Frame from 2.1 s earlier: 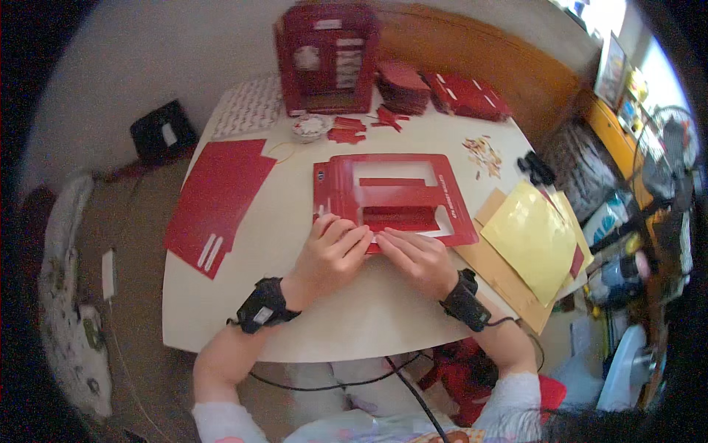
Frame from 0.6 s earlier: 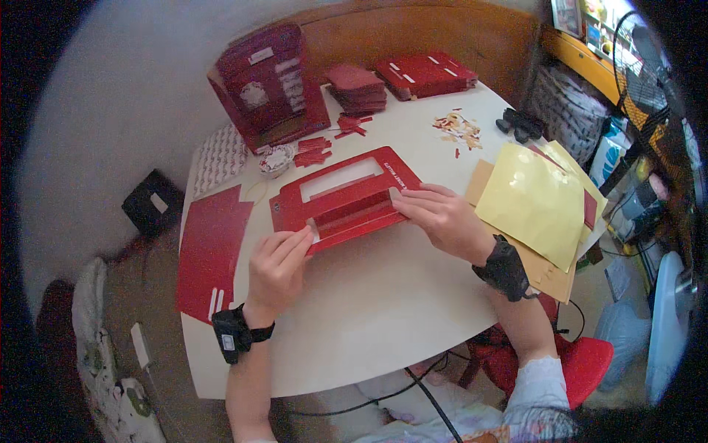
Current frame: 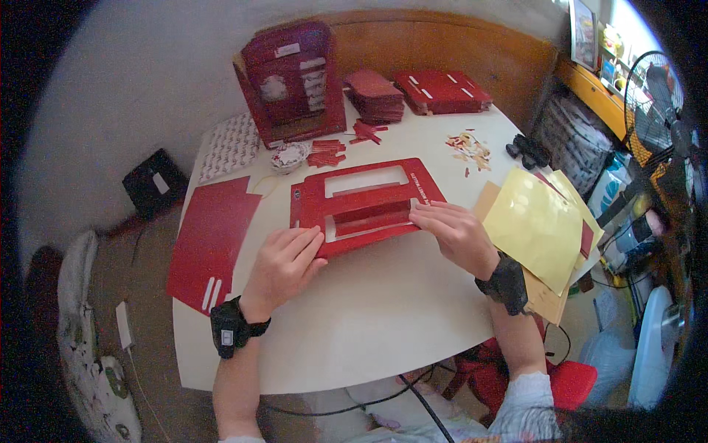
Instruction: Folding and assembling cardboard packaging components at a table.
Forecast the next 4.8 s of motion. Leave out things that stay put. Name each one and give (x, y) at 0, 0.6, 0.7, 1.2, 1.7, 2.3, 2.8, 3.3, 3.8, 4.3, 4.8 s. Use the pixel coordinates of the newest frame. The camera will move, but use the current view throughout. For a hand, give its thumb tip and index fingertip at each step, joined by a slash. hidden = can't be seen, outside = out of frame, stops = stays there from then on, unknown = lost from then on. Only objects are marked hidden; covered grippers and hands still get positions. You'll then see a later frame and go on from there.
red cardboard package with two windows: (367, 204) (355, 204) (358, 202) (314, 239) (335, 223) (360, 206) (363, 204) (366, 194) (349, 216) (317, 187) (363, 233)
left hand: (321, 258)/(320, 234) (307, 250)/(303, 232) (312, 251)/(307, 230) (355, 287)/(361, 270) (347, 275)/(348, 258) (335, 260)/(329, 247) (331, 256)/(331, 237) (318, 252)/(320, 235) (339, 263)/(340, 242) (278, 229)/(276, 221) (303, 223)/(311, 207)
right hand: (435, 226)/(415, 215) (433, 221)/(421, 211) (433, 219)/(423, 210) (388, 281)/(376, 264) (413, 244)/(400, 234) (440, 218)/(428, 210) (446, 214)/(432, 206) (447, 210)/(437, 203) (411, 262)/(398, 249) (427, 231)/(479, 161) (413, 239)/(433, 199)

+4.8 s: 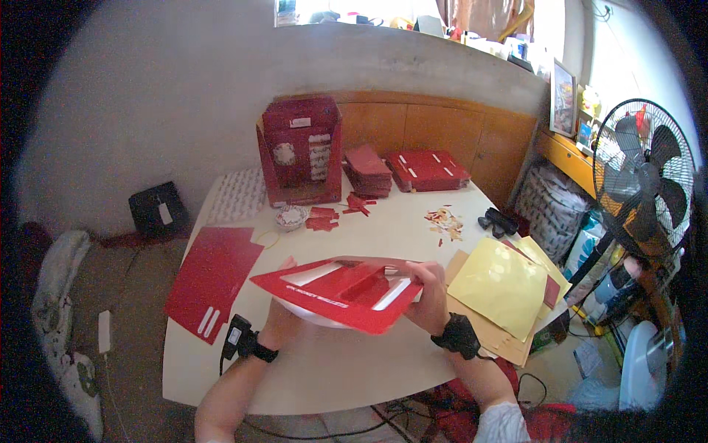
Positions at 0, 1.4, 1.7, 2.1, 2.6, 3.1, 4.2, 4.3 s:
red cardboard package with two windows: (348, 288) (344, 282) (342, 281) (338, 277) (329, 266) (334, 275) (316, 293) (316, 293)
left hand: (297, 275)/(305, 263) (341, 331)/(337, 319) (339, 329)/(336, 318) (337, 323)/(335, 307) (318, 303)/(313, 285) (326, 304)/(331, 284) (344, 325)/(351, 316) (344, 326)/(350, 316)
right hand: (390, 294)/(407, 260) (364, 331)/(364, 316) (363, 328)/(365, 312) (367, 318)/(363, 296) (403, 277)/(410, 253) (393, 303)/(391, 292) (374, 330)/(354, 317) (374, 330)/(354, 318)

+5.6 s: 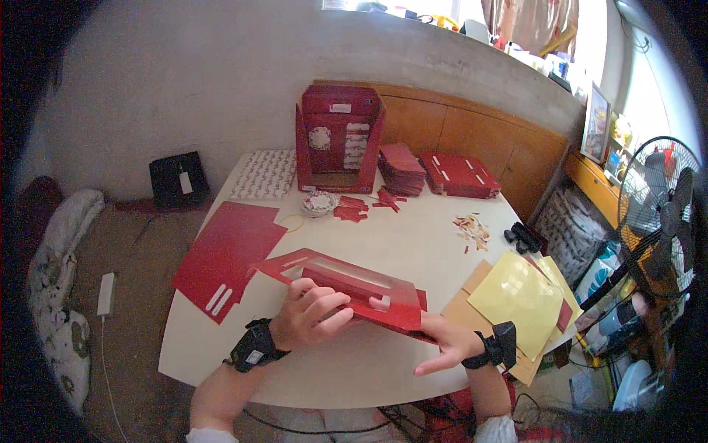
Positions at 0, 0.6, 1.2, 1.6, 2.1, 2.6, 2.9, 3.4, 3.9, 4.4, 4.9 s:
red cardboard package with two windows: (348, 289) (350, 288) (355, 296) (357, 296) (364, 294) (370, 295) (363, 285) (367, 278) (382, 264) (382, 269) (390, 274)
left hand: (346, 314)/(350, 312) (342, 316)/(346, 320) (351, 326)/(359, 326) (356, 328)/(363, 326) (359, 331)/(367, 331) (357, 322)/(352, 310) (348, 306)/(349, 295) (362, 312)/(370, 299) (344, 281)/(314, 254) (350, 295)/(349, 281) (355, 303)/(361, 288)
right hand: (414, 377)/(384, 313) (410, 383)/(381, 325) (430, 388)/(377, 332) (435, 382)/(382, 331) (427, 375)/(389, 337) (441, 372)/(394, 328) (460, 322)/(430, 304) (383, 316)/(384, 298) (410, 304)/(408, 287) (404, 301)/(401, 280) (389, 305)/(375, 287)

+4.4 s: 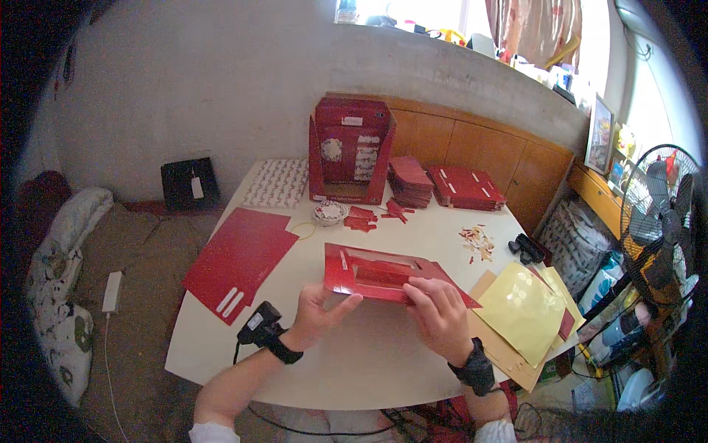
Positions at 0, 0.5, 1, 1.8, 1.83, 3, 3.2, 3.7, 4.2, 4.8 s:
left hand: (358, 300)/(358, 287) (364, 308)/(369, 293) (366, 310)/(371, 294) (366, 321)/(375, 309) (366, 322)/(375, 309) (358, 317)/(360, 314) (360, 318)/(361, 314) (352, 311)/(353, 308) (352, 301)/(349, 297) (340, 289)/(337, 286)
right hand: (410, 307)/(408, 286) (396, 310)/(383, 293) (392, 309)/(381, 295) (398, 319)/(385, 303) (398, 320)/(386, 303) (412, 307)/(405, 297) (417, 309)/(406, 298) (435, 297)/(420, 287) (448, 285)/(439, 278) (448, 284)/(439, 280)

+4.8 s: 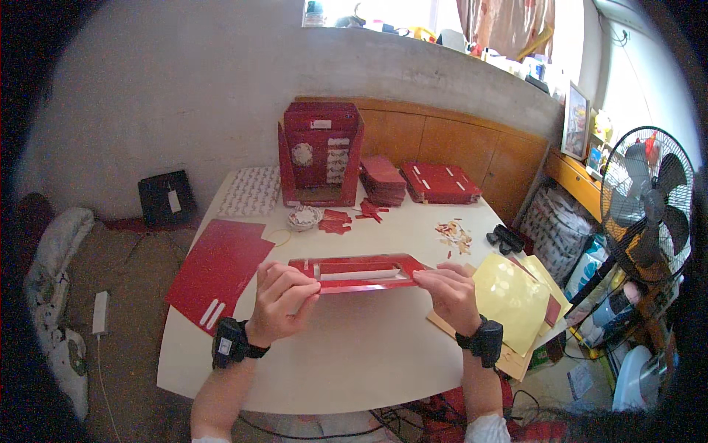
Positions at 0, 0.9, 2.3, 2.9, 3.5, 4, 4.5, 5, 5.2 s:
red cardboard package with two windows: (360, 272) (338, 291) (344, 328) (345, 328) (347, 328) (347, 326) (342, 329) stops
left hand: (317, 293)/(313, 290) (336, 321)/(330, 281) (331, 330)/(341, 306) (349, 334)/(345, 301) (347, 322)/(338, 290) (344, 322)/(329, 287) (315, 290)/(313, 287) (311, 291)/(307, 290) (301, 294)/(295, 294)
right hand: (426, 281)/(416, 277) (376, 314)/(370, 283) (359, 336)/(348, 308) (363, 334)/(350, 308) (366, 334)/(352, 310) (354, 306)/(352, 283) (342, 285)/(345, 282) (343, 287)/(346, 284) (361, 286)/(363, 283)

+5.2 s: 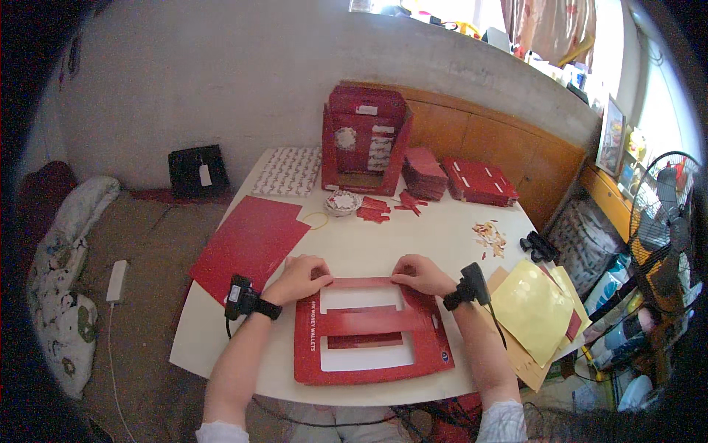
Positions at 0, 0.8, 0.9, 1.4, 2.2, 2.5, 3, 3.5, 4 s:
red cardboard package with two windows: (368, 323) (374, 314) (374, 314) (392, 278) (386, 275) (383, 272) (386, 271) (389, 272) (383, 280)
left hand: (330, 280)/(324, 279) (357, 297)/(351, 289) (386, 356)/(381, 342) (376, 333)/(375, 324) (350, 329)/(353, 310) (336, 326)/(339, 313) (333, 322)/(334, 319) (332, 319)/(345, 288) (328, 305)/(335, 273)
right hand: (392, 278)/(395, 275) (404, 319)/(407, 310) (405, 361)/(400, 346) (410, 338)/(407, 325) (433, 327)/(427, 311) (433, 323)/(430, 311) (430, 327)/(431, 322) (437, 305)/(442, 302) (414, 346)/(408, 340)

